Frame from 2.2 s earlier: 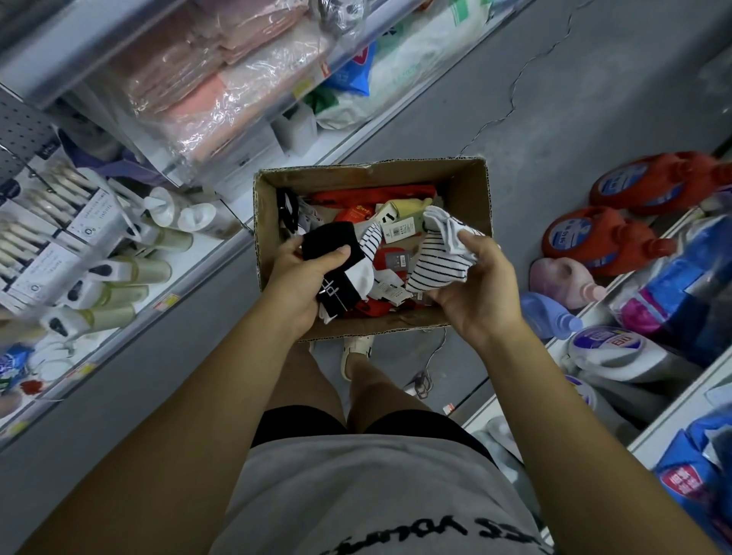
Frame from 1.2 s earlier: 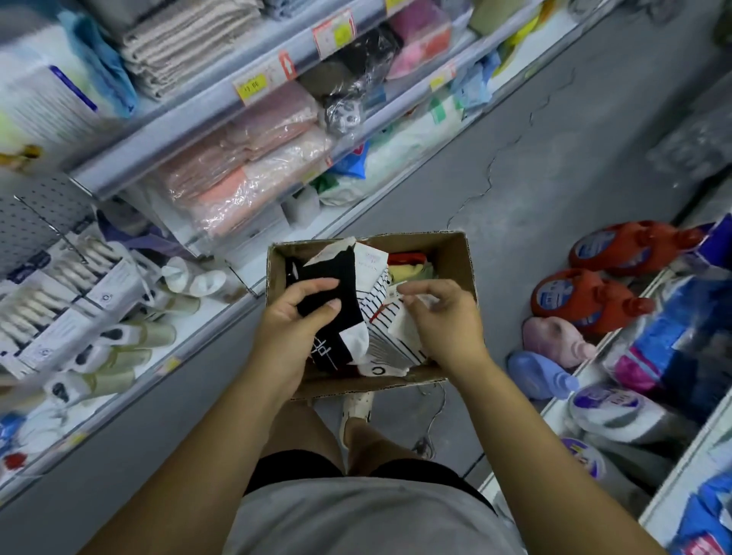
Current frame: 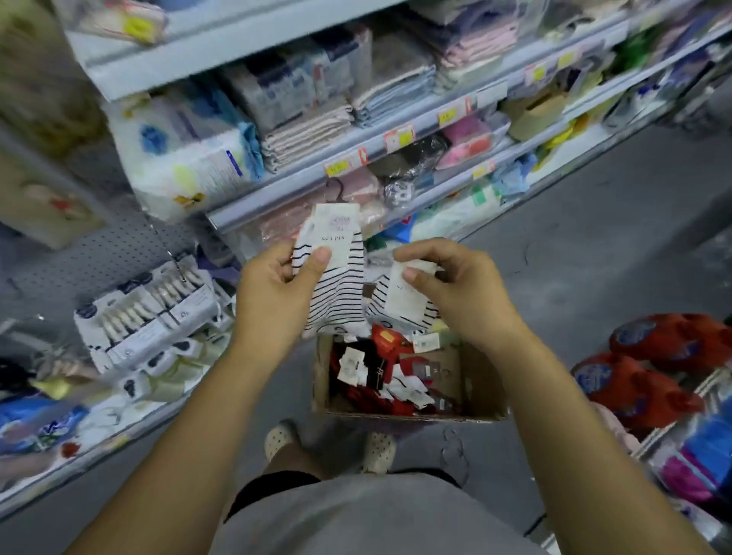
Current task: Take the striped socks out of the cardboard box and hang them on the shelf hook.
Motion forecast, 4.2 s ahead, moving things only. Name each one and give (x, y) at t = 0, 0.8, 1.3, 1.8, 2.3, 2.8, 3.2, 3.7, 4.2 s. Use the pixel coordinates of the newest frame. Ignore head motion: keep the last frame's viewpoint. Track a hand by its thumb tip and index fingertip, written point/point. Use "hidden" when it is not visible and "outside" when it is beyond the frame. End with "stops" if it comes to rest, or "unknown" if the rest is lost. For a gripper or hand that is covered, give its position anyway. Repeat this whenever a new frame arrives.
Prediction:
white socks with thin black stripes: (403, 300) outside hidden hidden hidden hidden hidden hidden hidden
white socks with thin black stripes: (333, 269) outside hidden hidden hidden hidden hidden hidden hidden
left hand: (324, 247)/(327, 252) outside unknown
right hand: (407, 271)/(397, 258) outside unknown

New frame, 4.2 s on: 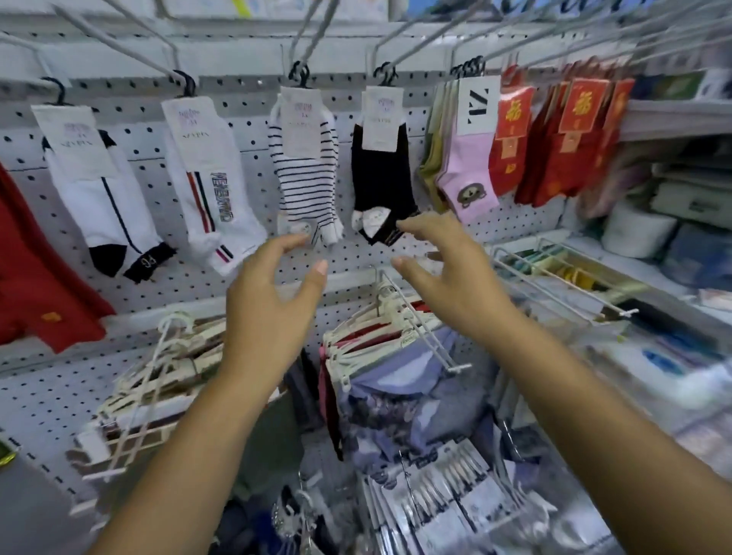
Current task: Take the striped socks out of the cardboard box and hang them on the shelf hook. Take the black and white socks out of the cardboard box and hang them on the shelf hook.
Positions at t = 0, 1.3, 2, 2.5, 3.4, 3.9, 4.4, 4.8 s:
left hand: (324, 259)/(314, 232) outside outside outside outside outside outside outside
right hand: (396, 258)/(399, 226) outside outside outside outside outside outside outside

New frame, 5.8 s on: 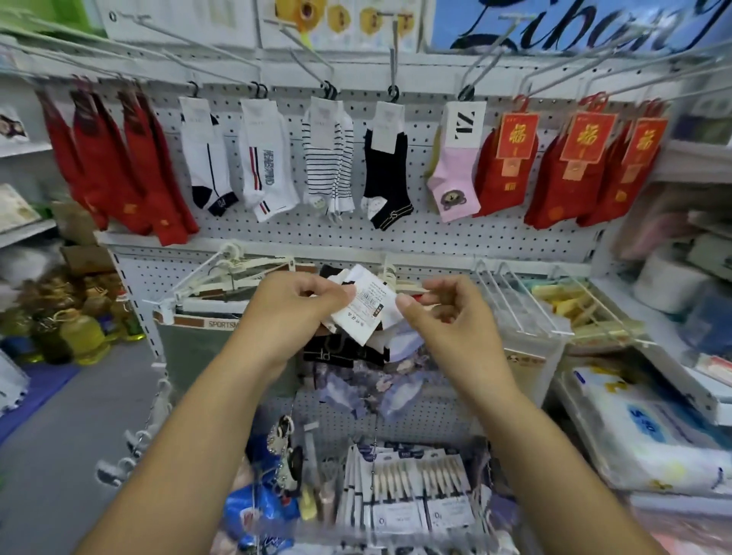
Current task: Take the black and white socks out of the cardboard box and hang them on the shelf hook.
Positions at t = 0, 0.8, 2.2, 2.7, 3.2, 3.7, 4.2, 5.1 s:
black ankle socks: (332, 332) (301, 232) (218, 237) (215, 219) (160, 200) (141, 202) (234, 202) (390, 171)
white socks with black line and cuff: (383, 315) (356, 252) (239, 226) (261, 218) (217, 178) (211, 165) (199, 158) (199, 158)
left hand: (352, 287)/(352, 298) (297, 204)/(293, 202) (215, 174)/(232, 172) (198, 166)/(209, 162) (136, 151)/(129, 131) (113, 155)/(107, 134) (219, 153)/(201, 147) (342, 104)/(324, 79)
right hand: (400, 297)/(420, 284) (343, 196)/(349, 209) (225, 182)/(223, 181) (253, 164)/(263, 167) (191, 116)/(202, 116) (189, 115)/(200, 119) (223, 144)/(233, 145) (398, 122)/(405, 109)

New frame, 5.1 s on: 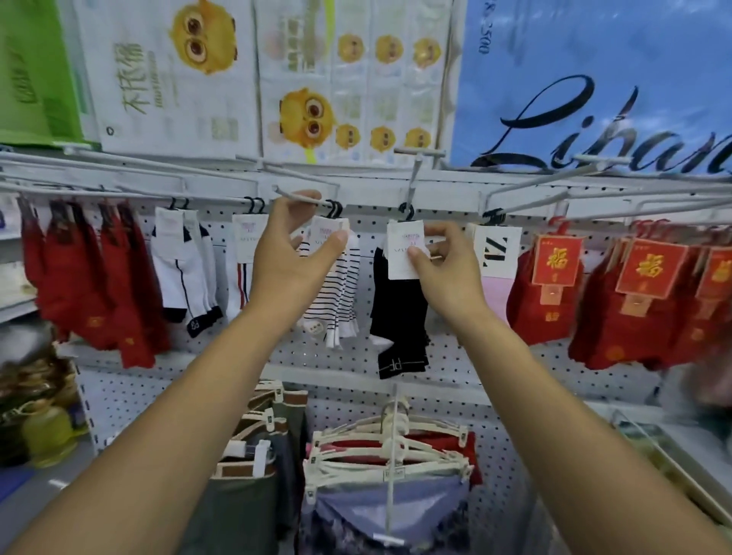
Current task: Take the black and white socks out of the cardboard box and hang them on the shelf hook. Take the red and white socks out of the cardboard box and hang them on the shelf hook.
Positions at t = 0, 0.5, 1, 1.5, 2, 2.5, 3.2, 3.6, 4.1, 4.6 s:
left hand: (345, 231)/(323, 203) (341, 283)/(328, 245) outside unknown
right hand: (413, 245)/(421, 231) (429, 290)/(446, 271) outside unknown

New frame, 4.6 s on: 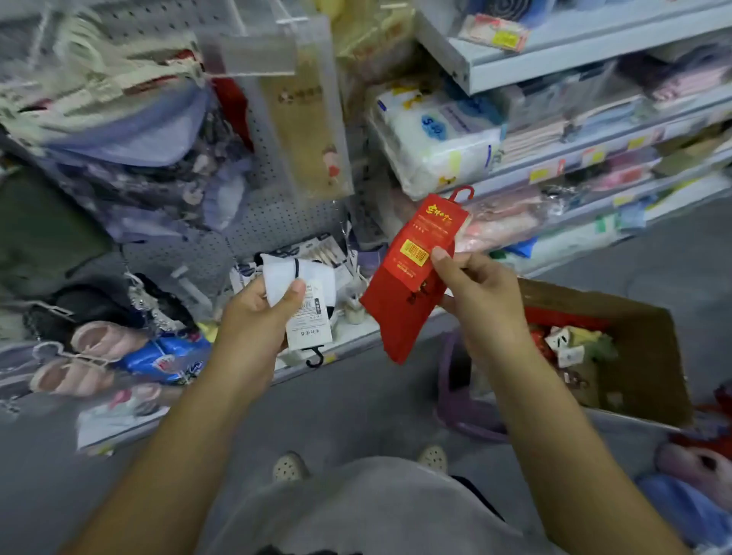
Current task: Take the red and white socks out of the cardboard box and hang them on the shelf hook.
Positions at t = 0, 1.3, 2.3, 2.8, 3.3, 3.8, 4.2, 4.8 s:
red socks with red and gold label: (414, 275) (176, 115) outside outside outside outside stops
white socks with black line and cuff: (300, 295) outside outside outside outside outside outside outside
left hand: (301, 283)/(306, 273) (20, 109)/(3, 71) outside outside outside outside outside unknown
right hand: (434, 253)/(436, 276) (116, 60)/(134, 54) outside outside outside outside outside outside

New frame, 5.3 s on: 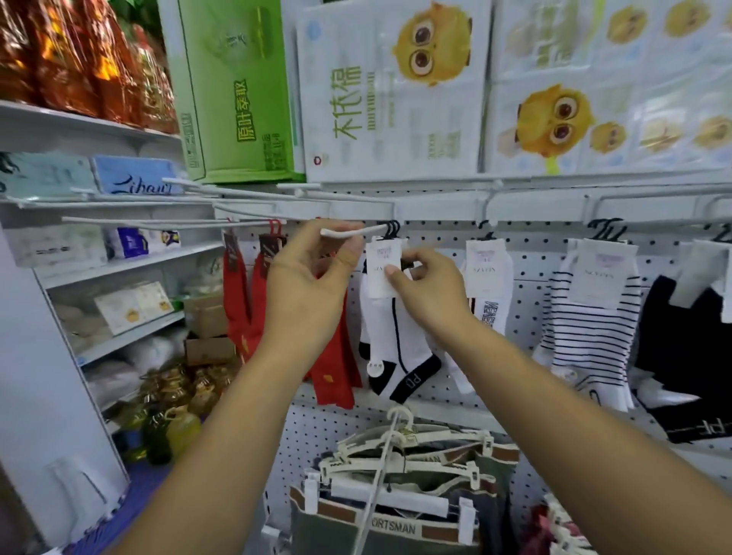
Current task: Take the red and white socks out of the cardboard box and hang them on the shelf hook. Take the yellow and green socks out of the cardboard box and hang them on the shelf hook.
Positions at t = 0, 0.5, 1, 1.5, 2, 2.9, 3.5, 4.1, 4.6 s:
left hand: (356, 240)/(359, 231) (381, 312)/(368, 273) outside unknown
right hand: (390, 263)/(392, 260) (419, 309)/(432, 289) outside unknown

